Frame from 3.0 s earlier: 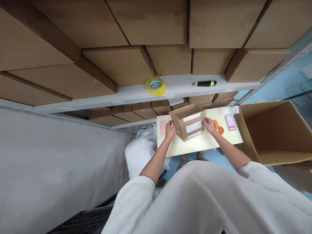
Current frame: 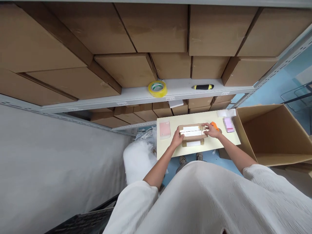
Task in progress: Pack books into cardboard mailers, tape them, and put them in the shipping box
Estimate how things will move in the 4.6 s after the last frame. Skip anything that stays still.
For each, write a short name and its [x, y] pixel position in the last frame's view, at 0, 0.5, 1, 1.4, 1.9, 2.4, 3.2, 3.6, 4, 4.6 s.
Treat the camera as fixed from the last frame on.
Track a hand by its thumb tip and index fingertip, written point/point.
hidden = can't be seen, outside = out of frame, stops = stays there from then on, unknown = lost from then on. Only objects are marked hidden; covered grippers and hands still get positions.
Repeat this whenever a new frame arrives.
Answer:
orange and blue tape dispenser: [215, 128] [215, 128] [214, 128] [214, 128] [210, 119] [196, 124] [202, 125] [201, 125] [196, 126] [196, 129]
right hand: [204, 133]/[202, 127] [202, 132]/[200, 127] [213, 131]/[214, 131] [214, 134]/[213, 133] [215, 121]/[214, 122] [199, 123]/[202, 125] [204, 131]/[205, 125] [203, 130]/[204, 125] [202, 130]/[200, 127] [204, 133]/[200, 128]

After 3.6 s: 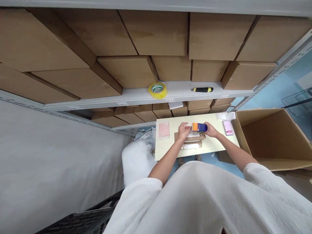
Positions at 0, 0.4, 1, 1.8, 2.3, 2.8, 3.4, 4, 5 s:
orange and blue tape dispenser: [199, 127] [195, 129] [194, 131] [193, 130] [191, 130] [189, 130] [190, 130] [190, 130] [195, 131]
left hand: [192, 128]/[188, 124] [185, 130]/[182, 126] [185, 132]/[179, 129] [174, 133]/[169, 129] [174, 134]/[169, 130] [177, 134]/[172, 132] [178, 135]/[175, 133] [187, 138]/[184, 126] [186, 138]/[183, 127]
right hand: [201, 132]/[203, 127] [200, 133]/[199, 129] [202, 135]/[198, 130] [202, 133]/[199, 129] [199, 133]/[197, 129] [198, 132]/[196, 129] [198, 133]/[196, 129] [199, 133]/[196, 129] [203, 135]/[199, 129]

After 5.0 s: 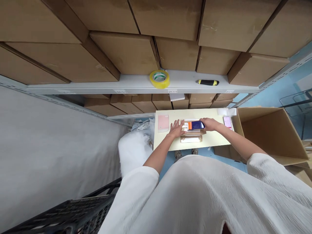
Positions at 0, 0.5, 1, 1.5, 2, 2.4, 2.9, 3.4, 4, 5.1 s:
orange and blue tape dispenser: [196, 125] [209, 125] [220, 126] [217, 127] [216, 127] [219, 127] [220, 127] [213, 127] [212, 126] [218, 123]
left hand: [186, 132]/[184, 120] [186, 131]/[183, 120] [187, 131]/[184, 121] [187, 132]/[184, 121] [194, 138]/[195, 121] stops
right hand: [204, 130]/[200, 124] [217, 129]/[213, 124] [229, 130]/[225, 125] [225, 131]/[222, 127] [224, 131]/[220, 127] [227, 131]/[224, 128] [228, 130]/[225, 127] [221, 130]/[217, 126] [219, 129]/[215, 123] [219, 122]/[220, 124]

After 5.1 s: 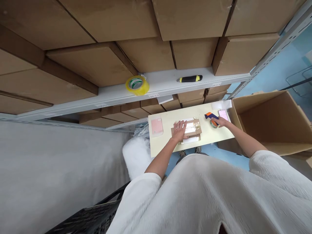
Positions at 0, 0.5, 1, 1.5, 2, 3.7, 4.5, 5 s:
small brown cardboard mailer: [187, 130] [187, 130] [188, 130] [187, 130] [184, 121] [183, 122] [183, 125] [185, 124]
left hand: [188, 137]/[186, 121] [188, 137]/[186, 121] [181, 128]/[174, 121] [182, 129]/[175, 122] [174, 121]/[171, 119] [169, 126]/[167, 123] [183, 135]/[180, 118] [184, 134]/[180, 118]
right hand: [213, 118]/[215, 120] [212, 122]/[212, 120] [198, 123]/[201, 119] [194, 127]/[198, 119] [194, 120]/[197, 114] [200, 121]/[198, 121] [191, 127]/[189, 125] [193, 132]/[190, 117]

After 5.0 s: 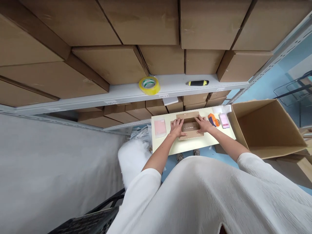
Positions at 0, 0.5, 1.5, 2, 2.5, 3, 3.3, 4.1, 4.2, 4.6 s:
pink book in translucent sleeve: [160, 127] [160, 127] [160, 127] [160, 127] [159, 123] [182, 112] [190, 122] [189, 127] stops
left hand: [189, 135]/[184, 120] [184, 128]/[181, 120] [158, 131]/[153, 130] [158, 131]/[155, 130] [158, 127]/[154, 124] [175, 118]/[173, 114] [184, 124]/[183, 121] [170, 121]/[171, 118] [170, 124]/[170, 122] [175, 130]/[178, 126]
right hand: [197, 133]/[194, 119] [196, 134]/[193, 118] [198, 134]/[195, 117] [198, 134]/[196, 116] [199, 134]/[195, 117] [198, 132]/[198, 114] [198, 131]/[201, 113] [205, 120]/[207, 113] [208, 118]/[208, 115] [201, 123]/[201, 119]

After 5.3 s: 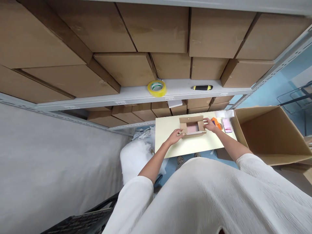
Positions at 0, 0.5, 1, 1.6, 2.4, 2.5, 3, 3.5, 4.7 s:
small brown cardboard mailer: [193, 127] [192, 129] [188, 131] stops
orange and blue tape dispenser: [217, 124] [217, 124] [217, 124] [217, 124] [215, 124] [215, 124] [214, 125] [198, 115] [195, 125]
left hand: [184, 135]/[183, 130] [184, 132]/[178, 124] [181, 131]/[174, 126] [179, 131]/[174, 127] [189, 135]/[189, 131] [189, 135]/[189, 131] [189, 135]/[188, 131] [189, 135]/[189, 131] [184, 124]/[183, 124]
right hand: [202, 126]/[201, 119] [201, 123]/[203, 123] [198, 128]/[199, 124] [197, 127]/[199, 125] [212, 127]/[214, 126] [213, 127]/[214, 126] [215, 126]/[215, 127] [205, 118]/[204, 119] [199, 131]/[198, 125]

